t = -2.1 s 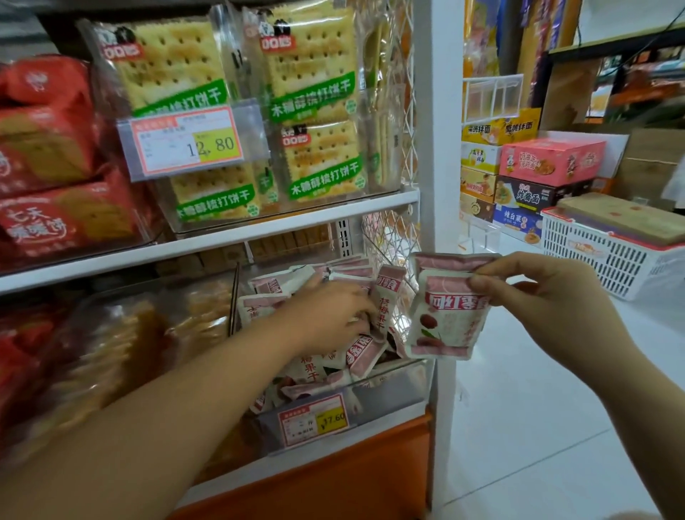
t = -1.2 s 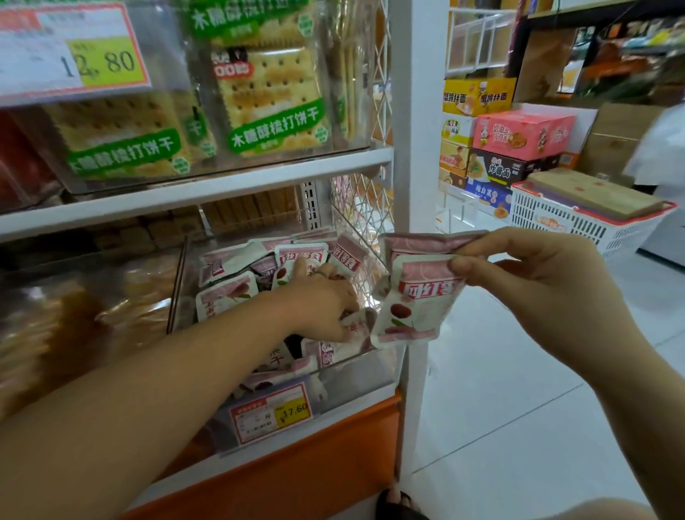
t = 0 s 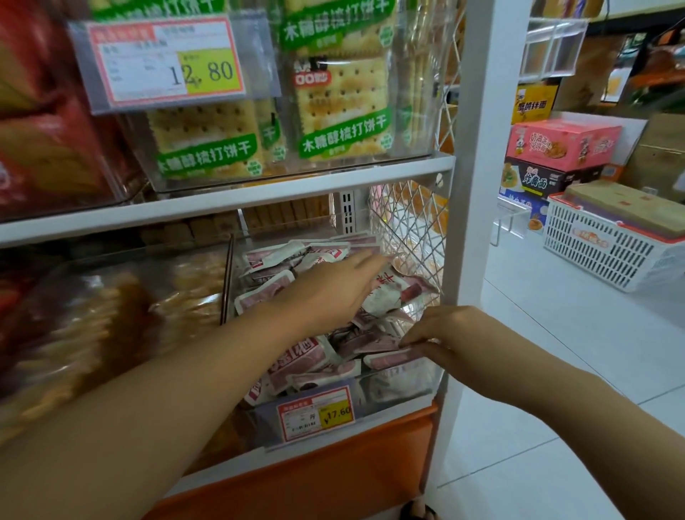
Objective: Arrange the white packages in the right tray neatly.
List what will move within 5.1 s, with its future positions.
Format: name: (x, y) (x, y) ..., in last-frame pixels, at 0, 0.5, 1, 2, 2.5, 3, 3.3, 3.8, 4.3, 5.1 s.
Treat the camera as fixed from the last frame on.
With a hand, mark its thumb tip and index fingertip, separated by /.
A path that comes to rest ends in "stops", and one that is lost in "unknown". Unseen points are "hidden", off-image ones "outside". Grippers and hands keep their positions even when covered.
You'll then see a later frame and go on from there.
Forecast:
white and pink snack packet: (394, 289) (382, 319) (394, 324) (382, 310) hidden hidden hidden hidden hidden hidden
white and pink snack packet: hidden hidden hidden hidden (385, 287) (382, 305) (382, 302) (398, 293) hidden hidden
white and pink snack packet: hidden hidden hidden hidden (366, 258) (366, 258) (366, 258) (372, 250) (387, 302) (381, 296)
left hand: (378, 275)/(389, 257) (406, 300)/(399, 283) (371, 340)/(389, 308) (367, 306)/(380, 294) (362, 262)/(358, 268) (363, 323)/(373, 313) (352, 318)/(370, 309) (362, 272)/(367, 282) (396, 280)/(395, 285) (360, 285)/(368, 270)
right hand: (406, 340)/(389, 337) (412, 341)/(391, 343) (414, 336)/(385, 332) (396, 347)/(378, 325) (395, 342)/(376, 329) (397, 340)/(375, 335) (398, 341)/(372, 333) (397, 339)/(370, 330) (397, 342)/(371, 321) (382, 354)/(363, 287)

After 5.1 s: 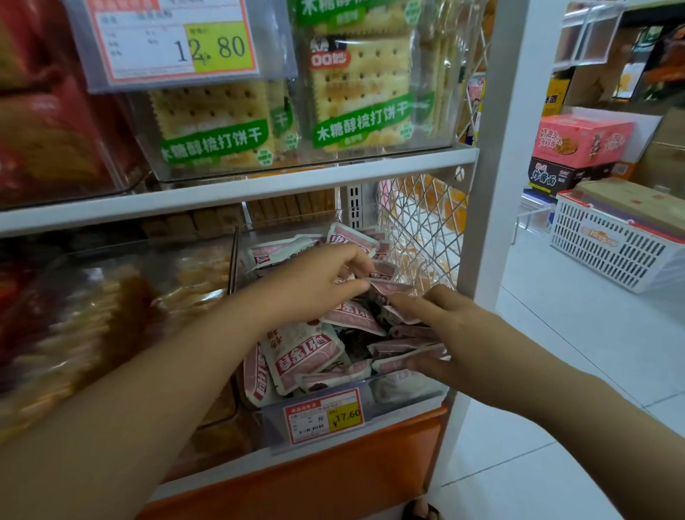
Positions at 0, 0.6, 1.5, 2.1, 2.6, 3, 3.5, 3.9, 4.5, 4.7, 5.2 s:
white and pink snack packet: (351, 317) (354, 306) (322, 313) (265, 273) (294, 251) hidden hidden hidden hidden hidden hidden
left hand: (371, 283)/(380, 268) (346, 303)/(360, 296) (316, 279)/(299, 284) (247, 244)/(282, 239) (266, 270)/(298, 234) (324, 281)/(342, 270) (366, 305)/(380, 302) (367, 334)/(379, 322) (366, 355)/(383, 321) (363, 351)/(380, 319) (378, 341)/(382, 343)
right hand: (394, 356)/(375, 286) (384, 350)/(376, 305) (388, 347)/(375, 305) (388, 349)/(377, 307) (389, 347)/(378, 305) (385, 352)/(376, 312) (379, 363)/(358, 321) (389, 374)/(360, 327) stops

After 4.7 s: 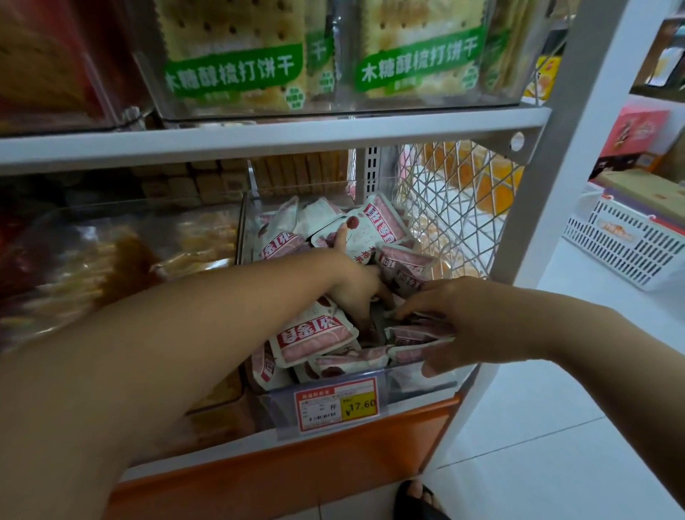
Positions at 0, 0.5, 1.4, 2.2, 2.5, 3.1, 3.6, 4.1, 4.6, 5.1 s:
small stack of white and pink snack packets: (420, 370) (420, 370) (420, 370) (415, 341) (425, 352) (421, 360) (421, 361) (422, 360) (421, 360) (406, 336)
white and pink snack packet: (366, 227) (366, 227) (366, 227) (366, 227) (408, 257) (415, 231) (407, 247) (404, 254) (418, 268) (408, 269)
left hand: (375, 335)/(394, 301) (393, 326)/(395, 327) (365, 314)/(364, 317) (348, 292)/(364, 303) (396, 251)/(401, 234) (396, 227)/(395, 213) (405, 253)/(406, 234) (396, 256)/(407, 243) (396, 267)/(390, 272) (389, 246)/(389, 245)
right hand: (409, 363)/(378, 310) (411, 364)/(380, 314) (401, 358)/(395, 323) (431, 290)/(391, 294) (437, 303)/(398, 311) (436, 302)/(396, 310) (429, 310)/(400, 312) (428, 323)/(397, 317) (430, 323)/(397, 316) (424, 313)/(389, 285)

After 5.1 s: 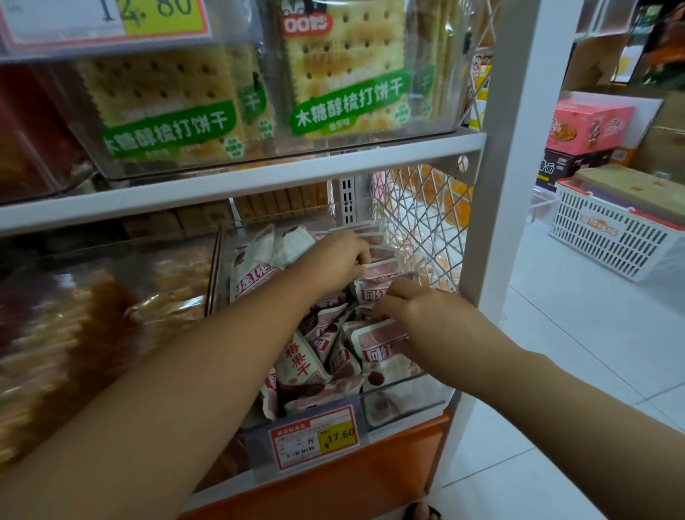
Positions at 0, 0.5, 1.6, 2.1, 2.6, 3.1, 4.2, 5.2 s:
small stack of white and pink snack packets: (387, 356) (389, 366) (391, 368) (389, 368) (388, 370) (386, 366) (421, 364) (385, 384)
white and pink snack packet: (377, 268) (371, 247) (369, 265) (358, 254) (380, 280) (377, 297) (402, 315) hidden
white and pink snack packet: (300, 361) (300, 361) (300, 361) (300, 361) (300, 361) (300, 361) hidden (284, 343)
left hand: (365, 266)/(365, 265) (350, 226)/(353, 230) (364, 242)/(361, 235) (345, 234)/(341, 206) (386, 260)/(393, 257) (383, 276)/(364, 294) (403, 354)/(388, 291) (248, 339)/(259, 305)
right hand: (400, 332)/(364, 308) (400, 328)/(373, 314) (385, 345)/(372, 313) (382, 343)/(368, 306) (384, 342)/(371, 309) (386, 341)/(372, 306) (427, 356)/(400, 311) (277, 352)/(287, 314)

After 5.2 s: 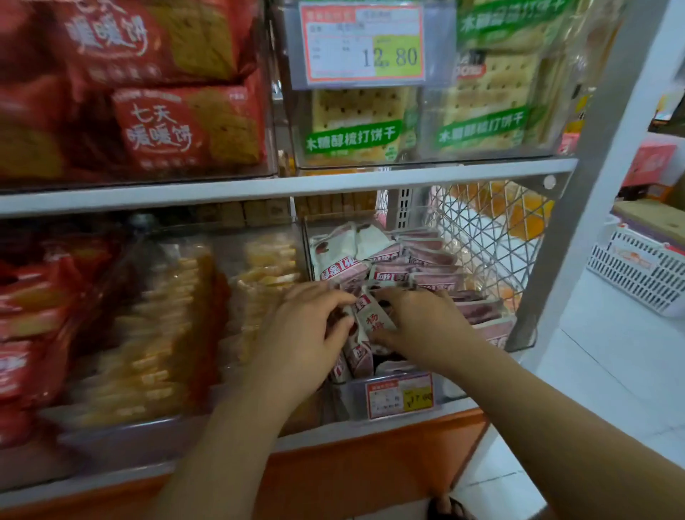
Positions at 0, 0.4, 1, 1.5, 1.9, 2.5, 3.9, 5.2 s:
white and pink snack packet: (371, 317) (387, 299) (463, 249) (388, 275) (344, 275) (309, 268) (342, 271) hidden
white and pink snack packet: hidden (352, 331) (353, 253) (341, 300) (301, 284) (270, 268) (315, 257) hidden
white and pink snack packet: hidden hidden (376, 344) (376, 344) (376, 344) (399, 346) (387, 263) hidden
left hand: (353, 308)/(360, 282) (355, 325)/(376, 296) (358, 263)/(357, 262) (319, 261)/(330, 273) (345, 270)/(320, 242) (313, 261)/(284, 229) (354, 260)/(344, 231) (385, 321)/(422, 299)
right hand: (364, 324)/(369, 296) (402, 292)/(395, 271) (491, 246)/(480, 243) (417, 276)/(406, 274) (394, 286)/(384, 270) (386, 321)/(384, 321) (392, 279)/(399, 242) (420, 321)/(411, 318)

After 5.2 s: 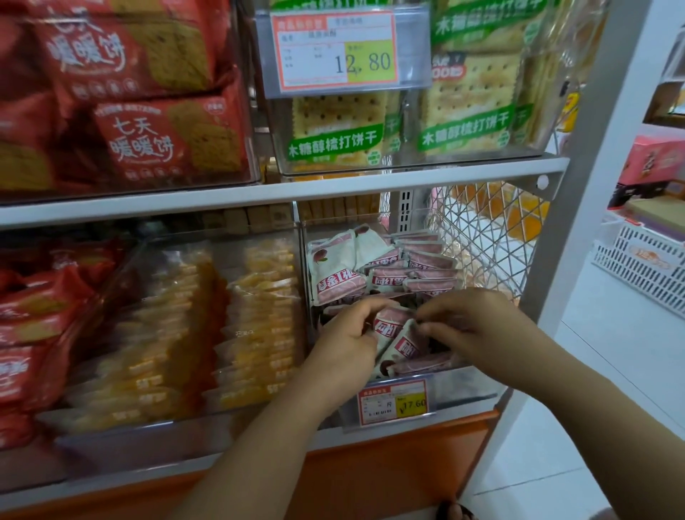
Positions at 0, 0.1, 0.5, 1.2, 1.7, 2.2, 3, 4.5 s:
white and pink snack packet: (385, 327) (388, 324) (339, 287) (282, 274) (264, 276) (256, 271) (286, 302) (199, 274)
white and pink snack packet: (404, 348) (402, 346) (411, 315) (361, 356) (345, 375) (359, 363) stops
white and pink snack packet: (336, 270) (336, 270) (336, 270) (336, 270) (336, 270) (335, 270) (345, 282) (235, 280)
left hand: (378, 327)/(413, 304) (379, 321)/(413, 295) (323, 281)/(338, 241) (259, 276)/(258, 234) (247, 279)/(240, 240) (237, 270)/(229, 237) (260, 271)/(263, 258) (226, 253)/(214, 239)
right hand: (412, 326)/(404, 323) (402, 338)/(409, 340) (409, 293)/(404, 296) (337, 340)/(339, 349) (325, 372)/(359, 383) (352, 282)/(366, 277) (380, 303)/(353, 282) (353, 298)/(348, 286)

